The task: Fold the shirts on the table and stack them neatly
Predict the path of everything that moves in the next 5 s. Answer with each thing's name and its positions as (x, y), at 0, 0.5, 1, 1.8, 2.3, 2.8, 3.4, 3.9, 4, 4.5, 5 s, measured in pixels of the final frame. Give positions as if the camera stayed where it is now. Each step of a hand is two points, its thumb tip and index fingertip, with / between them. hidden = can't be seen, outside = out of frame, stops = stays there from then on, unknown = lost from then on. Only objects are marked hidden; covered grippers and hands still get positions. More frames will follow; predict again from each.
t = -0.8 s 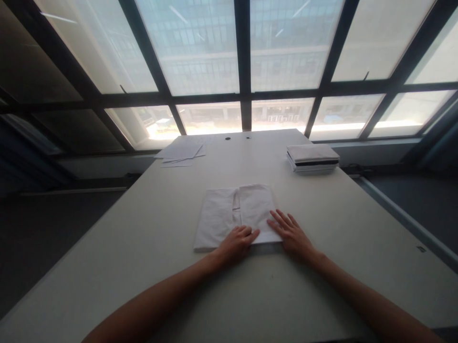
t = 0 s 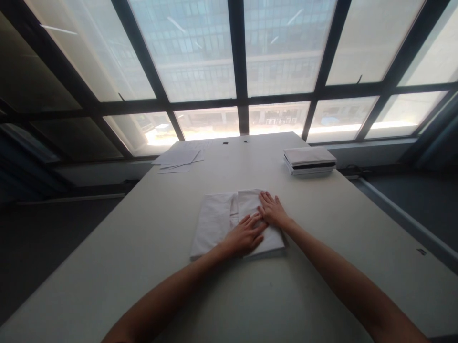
white shirt: (236, 222) (235, 221) (235, 220) (235, 221) (236, 221) (238, 223) (235, 222) (237, 223) (237, 223) (239, 224) (249, 221)
left hand: (263, 237)/(270, 223) (267, 244)/(272, 227) (254, 254)/(270, 241) (258, 275)/(265, 242) (256, 204)/(260, 197) (260, 198)/(255, 189) (272, 234)/(272, 219) (198, 228)/(192, 220) (196, 232)/(190, 226) (206, 231)/(205, 234) (226, 216)/(223, 203)
right hand: (259, 206)/(259, 194) (246, 200)/(244, 190) (248, 191)/(249, 191) (238, 200)/(240, 191) (258, 220)/(259, 206) (266, 244)/(267, 225) (276, 235)/(268, 226) (245, 236)/(235, 225) (237, 236)/(231, 222) (235, 237)/(233, 221) (235, 234)/(233, 219)

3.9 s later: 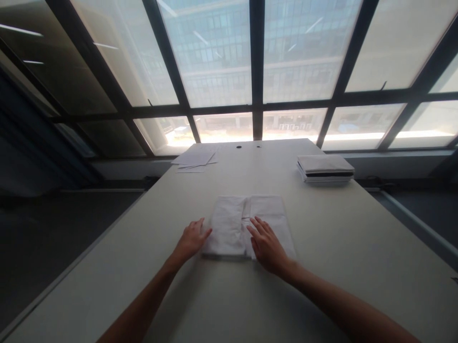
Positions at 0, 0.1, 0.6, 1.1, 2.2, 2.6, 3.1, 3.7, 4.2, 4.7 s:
white shirt: (247, 226) (247, 226) (249, 227) (259, 224) (270, 223) (264, 216) (261, 213) stops
left hand: (210, 227)/(204, 219) (208, 230)/(202, 224) (218, 231)/(216, 234) (238, 218)/(235, 205) (296, 261)/(292, 236) (245, 237)/(262, 231) (257, 233)/(260, 231) (247, 239)/(255, 233) (257, 210)/(257, 197) (263, 215)/(258, 201)
right hand: (255, 240)/(246, 228) (247, 239)/(242, 225) (244, 239)/(243, 224) (245, 237)/(243, 221) (281, 205)/(279, 207) (282, 211)/(291, 198) (284, 203)/(287, 199) (285, 206)/(287, 202) (256, 211)/(249, 199) (263, 191)/(262, 186)

